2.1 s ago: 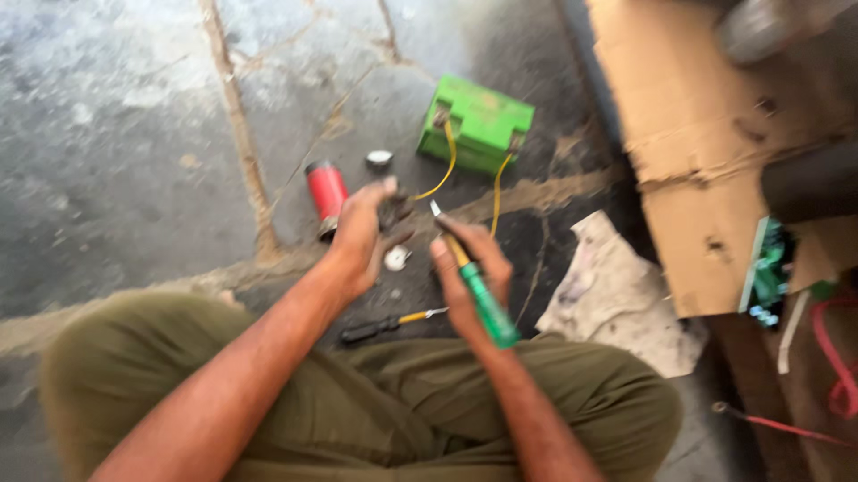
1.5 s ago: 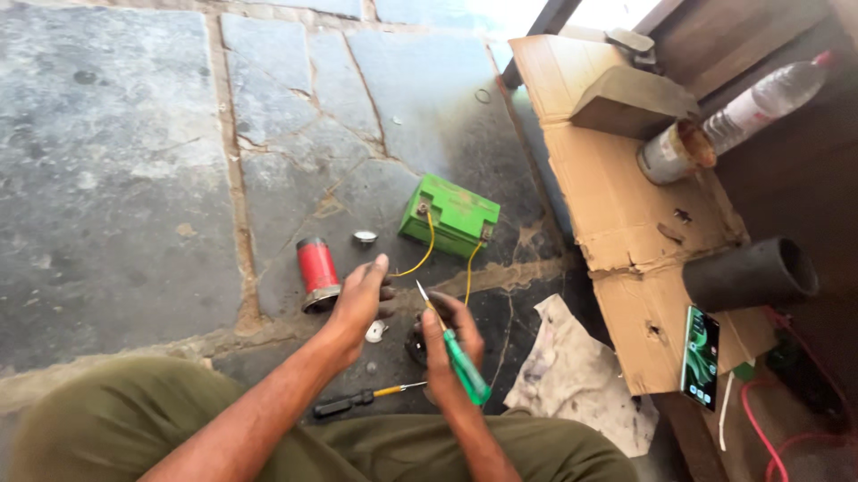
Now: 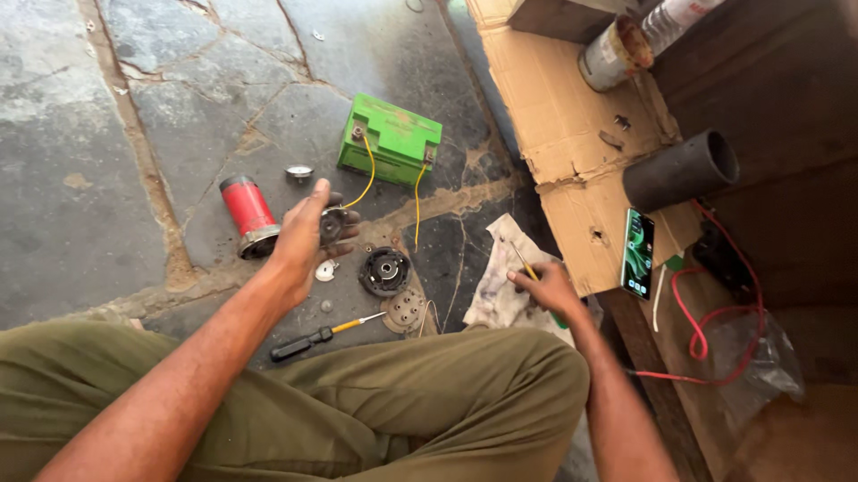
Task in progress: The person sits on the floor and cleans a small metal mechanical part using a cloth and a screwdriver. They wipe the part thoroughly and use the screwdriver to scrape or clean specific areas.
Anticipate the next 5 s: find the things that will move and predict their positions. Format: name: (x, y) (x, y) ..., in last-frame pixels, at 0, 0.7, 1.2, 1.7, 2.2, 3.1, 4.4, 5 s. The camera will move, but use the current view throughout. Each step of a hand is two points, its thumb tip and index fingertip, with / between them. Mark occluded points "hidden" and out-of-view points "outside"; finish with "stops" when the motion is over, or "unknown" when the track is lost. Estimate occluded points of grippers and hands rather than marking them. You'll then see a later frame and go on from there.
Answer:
small gray metal end cap: (331, 225) (336, 233) (351, 248) (358, 246) (350, 234) (335, 236) (331, 223) (326, 226)
green-handled screwdriver: (535, 278) (504, 256) (406, 273) (396, 271) (405, 273) (401, 270) hidden hidden
stained off-white cloth: (512, 284) (499, 290) (440, 263) (449, 263) (438, 253) (445, 265) (435, 261) (430, 260)
left hand: (320, 186)/(340, 202) (321, 187)/(353, 206) (347, 211)/(356, 225) (373, 273)/(371, 227) (355, 254)/(360, 213) (344, 220)/(343, 200) (358, 234)/(338, 191) (351, 236)/(330, 193)
right hand: (512, 276)/(522, 287) (491, 263)/(501, 254) (376, 258)/(380, 262) (390, 233)/(367, 256) (391, 265)/(401, 239) (377, 265)/(385, 250) (364, 262)/(378, 242) (367, 260)/(364, 223)

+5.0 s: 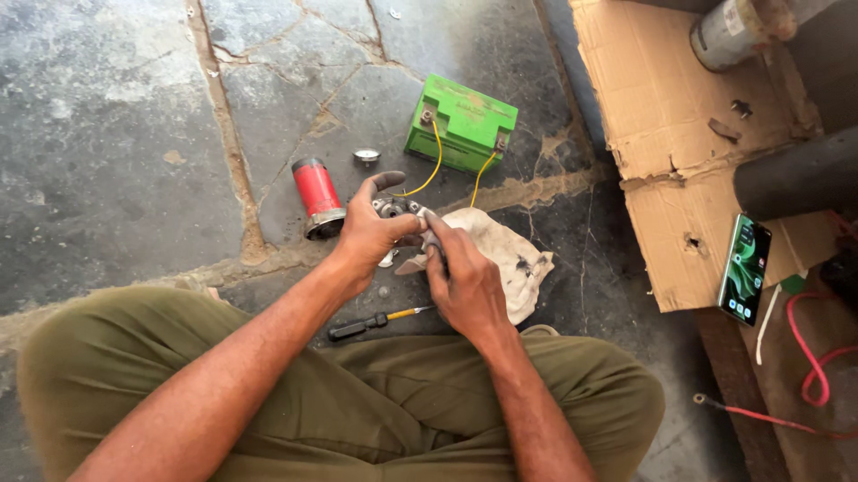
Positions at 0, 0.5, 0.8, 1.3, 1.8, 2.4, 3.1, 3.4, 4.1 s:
green-handled screwdriver: hidden (476, 282) (460, 272) (450, 273) (452, 273) (455, 266) stops
stained off-white cloth: (499, 257) (489, 249) (490, 242) (480, 243) (484, 246) (487, 245) stops
left hand: (418, 223)/(402, 177) (361, 171)/(404, 178) (375, 182)/(405, 175) (369, 178)/(402, 177) (369, 180)/(405, 181) (370, 184)/(404, 185) (368, 184)/(402, 185) (367, 183)/(401, 186) (362, 179)/(395, 182)
right hand: (432, 250)/(431, 212) (432, 251)/(427, 226) (422, 246)/(415, 218) (417, 254)/(403, 224) (420, 253)/(406, 223) (419, 243)/(419, 226) (412, 245)/(410, 227) stops

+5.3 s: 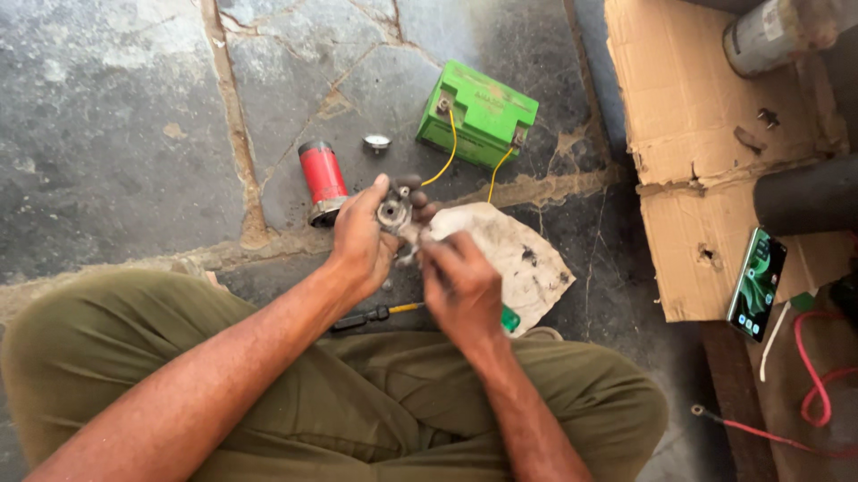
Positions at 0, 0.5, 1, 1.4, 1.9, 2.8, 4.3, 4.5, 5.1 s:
green-handled screwdriver: (465, 281) (463, 281) (457, 285) (457, 284) (448, 286) (440, 284) (446, 278) (449, 284) (456, 286)

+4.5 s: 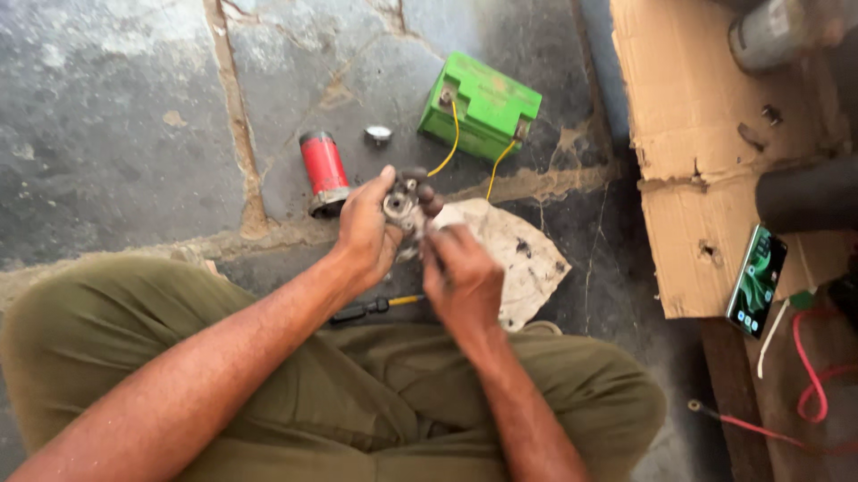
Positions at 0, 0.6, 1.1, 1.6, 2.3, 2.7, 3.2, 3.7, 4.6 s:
small gray metal end cap: (398, 205) (398, 204) (396, 206) (395, 206) (396, 200) (394, 195) (387, 186) (391, 186) (393, 200)
green-handled screwdriver: (453, 278) (460, 280) (456, 279) (454, 279) (455, 272) (451, 273) (464, 265) (457, 266) (441, 267)
stained off-white cloth: (509, 256) (509, 255) (506, 252) (508, 254) (507, 253) (506, 252) (488, 250) (500, 252) (497, 251)
left hand: (385, 169)/(419, 176) (388, 170)/(419, 177) (387, 170)/(419, 179) (389, 170)/(419, 179) (383, 168)/(416, 175) (378, 163)/(414, 170) (364, 156)/(389, 159) (366, 157)/(394, 156) (359, 156)/(412, 177)
right hand: (424, 244)/(425, 229) (425, 248)/(424, 230) (423, 251)/(420, 233) (422, 250)/(418, 232) (418, 251)/(415, 234) (413, 252)/(412, 233) (474, 221)/(461, 205) (456, 227)/(450, 209) (418, 240)/(421, 222)

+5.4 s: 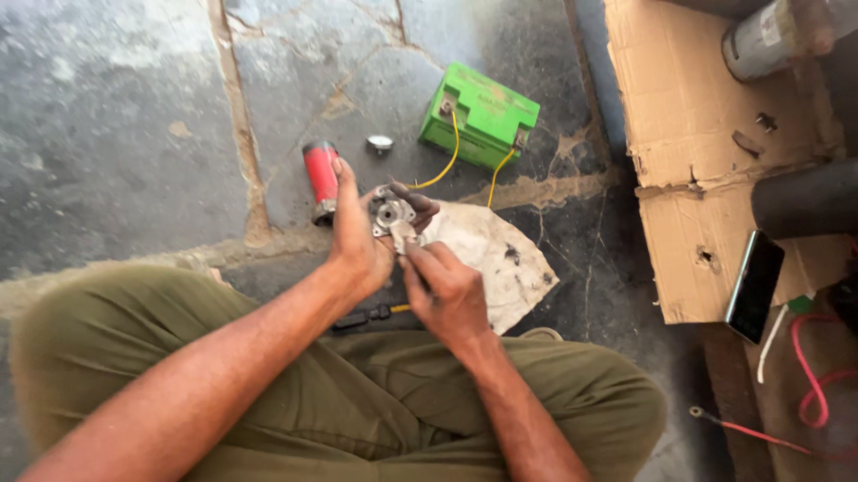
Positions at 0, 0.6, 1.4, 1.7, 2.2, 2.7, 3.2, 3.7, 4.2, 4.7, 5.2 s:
small gray metal end cap: (390, 214) (399, 210) (399, 238) (404, 219) (408, 209) (404, 215) (417, 205) (412, 199) (399, 192) (403, 190) (407, 191)
green-handled screwdriver: (432, 292) (441, 285) hidden hidden hidden hidden (459, 290) (459, 284) (439, 254) (449, 256) (464, 266)
stained off-white cloth: (492, 260) (526, 272) (542, 290) (542, 279) (535, 276) (527, 272) (509, 267) (518, 278) (522, 273) (519, 269) (510, 275)
left hand: (332, 164)/(396, 191) (338, 155)/(408, 189) (341, 188)/(405, 211) (342, 171)/(410, 198) (351, 163)/(418, 187) (348, 162)/(412, 191) (439, 214)/(434, 193) (434, 209)/(428, 189) (425, 197)/(427, 181) stops
right hand: (413, 259)/(416, 249) (424, 268)/(426, 249) (434, 283)/(436, 270) (434, 274)/(435, 251) (440, 273)/(441, 247) (431, 268)/(430, 246) (534, 248)/(550, 213) (764, 256)/(851, 267) (445, 265)/(494, 216) (440, 274)/(460, 231) (756, 279)/(840, 276)

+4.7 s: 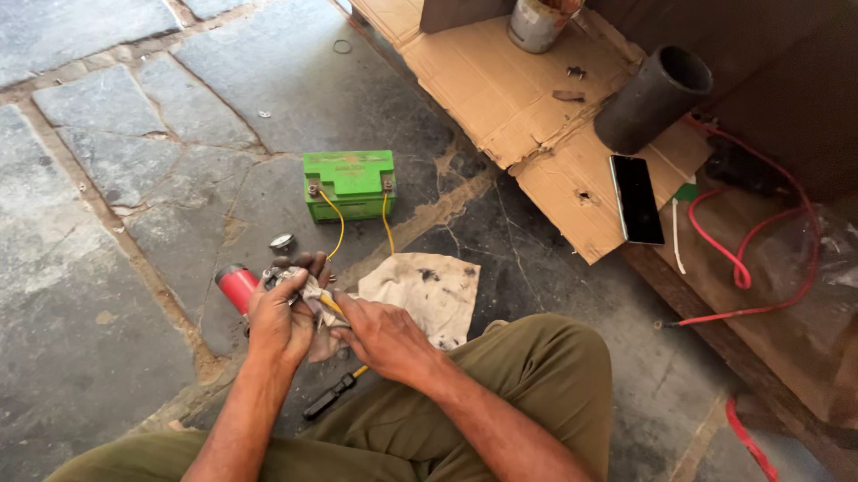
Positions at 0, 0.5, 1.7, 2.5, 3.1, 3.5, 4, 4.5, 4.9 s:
green-handled screwdriver: (342, 315) (363, 317) (365, 313) (358, 313) (360, 311) (350, 312) (359, 314) stops
right hand: (335, 333)/(338, 290) (605, 211)/(658, 179) (628, 221)/(699, 203) (526, 204)/(567, 170) (561, 220)/(627, 181) (333, 351)/(334, 279) (615, 242)/(690, 211) (608, 235)/(698, 206) (613, 231)/(698, 203)

